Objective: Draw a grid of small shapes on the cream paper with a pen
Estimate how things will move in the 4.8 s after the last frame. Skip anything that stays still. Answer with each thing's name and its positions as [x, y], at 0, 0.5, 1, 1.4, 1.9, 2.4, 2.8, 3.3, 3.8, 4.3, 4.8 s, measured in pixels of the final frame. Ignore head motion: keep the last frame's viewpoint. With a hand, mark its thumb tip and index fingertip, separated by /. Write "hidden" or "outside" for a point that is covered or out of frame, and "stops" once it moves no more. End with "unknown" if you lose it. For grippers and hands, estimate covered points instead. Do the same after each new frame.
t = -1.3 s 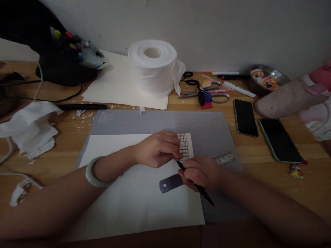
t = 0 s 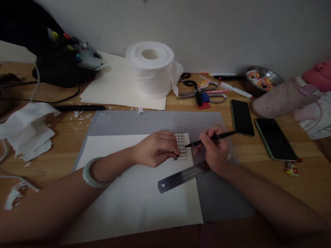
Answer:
black pen: [210, 139] [210, 135] [210, 134] [211, 133] [202, 149] [202, 154] stops
black pen cap: [176, 156] [178, 156] [179, 156] [175, 148] [167, 129] [168, 130] stops
left hand: [177, 155]/[181, 159] [179, 155]/[183, 159] [180, 157]/[184, 159] [176, 145]/[176, 145] [164, 123]/[162, 121] [165, 125]/[163, 122] [166, 126]/[164, 123] stops
right hand: [201, 135]/[210, 139] [202, 128]/[209, 133] [203, 128]/[210, 132] [203, 129]/[211, 134] [187, 145]/[192, 149] [184, 152]/[193, 156] stops

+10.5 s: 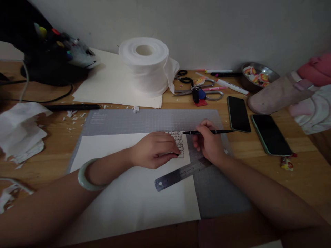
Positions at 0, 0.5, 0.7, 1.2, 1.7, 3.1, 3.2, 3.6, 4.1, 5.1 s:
black pen: [208, 132] [208, 132] [208, 132] [210, 133] [200, 206] [197, 184] [197, 183] [198, 180] [204, 161] [192, 132]
black pen cap: [176, 154] [176, 154] [176, 154] [176, 154] [176, 154] hidden hidden hidden hidden [168, 151]
right hand: [195, 126]/[201, 132] [195, 126]/[202, 132] [195, 126]/[201, 132] [195, 126]/[202, 131] [189, 187]/[192, 198] [187, 171]/[188, 180] [188, 170]/[188, 179] [188, 169]/[189, 177] [189, 154]/[194, 160] [182, 135]/[186, 138]

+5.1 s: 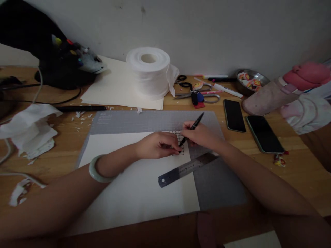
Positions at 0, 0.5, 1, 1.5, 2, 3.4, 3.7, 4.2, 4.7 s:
black pen: [191, 130] [182, 126] [181, 127] [182, 127] [181, 127] [182, 128] [183, 128] [215, 110] [208, 126]
black pen cap: [170, 147] [167, 147] [167, 146] [167, 146] [167, 146] [168, 147] [168, 146] [181, 147] [181, 149]
left hand: [178, 154]/[180, 154] [176, 154]/[180, 153] [177, 153]/[180, 153] [177, 154]/[180, 153] [177, 154]/[180, 153] [177, 154]/[180, 153] [177, 153]/[179, 153] [182, 149]/[179, 147] [181, 149]/[180, 147]
right hand: [182, 133]/[186, 135] [175, 132]/[179, 133] [174, 135]/[178, 136] [175, 136]/[179, 135] [175, 135]/[178, 135] [175, 136]/[178, 135] [176, 135]/[179, 135] [203, 110]/[208, 113] [199, 124]/[203, 127]

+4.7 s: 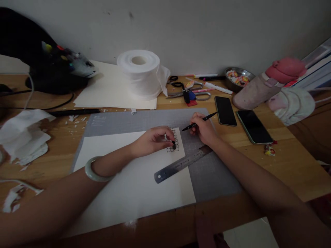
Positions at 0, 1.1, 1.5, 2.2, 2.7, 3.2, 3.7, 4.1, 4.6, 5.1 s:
black pen: [200, 121] [198, 121] [198, 122] [215, 129] [194, 171] [190, 168] [193, 162] [196, 151] [196, 140] [195, 137]
right hand: [191, 120]/[195, 123] [188, 120]/[193, 124] [188, 121]/[192, 124] [203, 122]/[209, 130] [182, 158]/[185, 166] [179, 155]/[186, 166] [183, 154]/[185, 161] [183, 147]/[187, 151] [183, 140]/[190, 142] [184, 137]/[190, 140]

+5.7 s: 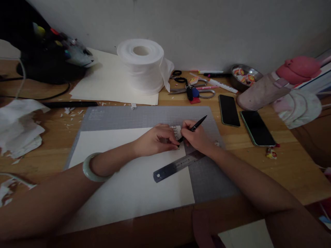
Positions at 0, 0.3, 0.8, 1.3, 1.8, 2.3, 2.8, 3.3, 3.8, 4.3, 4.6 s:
black pen: [192, 129] [191, 129] [192, 129] [194, 126] [195, 116] [175, 118] [167, 124] [167, 124] [167, 123] [177, 113] [178, 112]
right hand: [182, 131]/[186, 134] [180, 132]/[185, 135] [182, 132]/[186, 134] [183, 128]/[188, 131] [185, 116]/[188, 117] [170, 129]/[171, 132] [167, 133]/[172, 136] [167, 135]/[173, 138] [168, 133]/[173, 137] [173, 116]/[174, 119] [174, 114]/[175, 118]

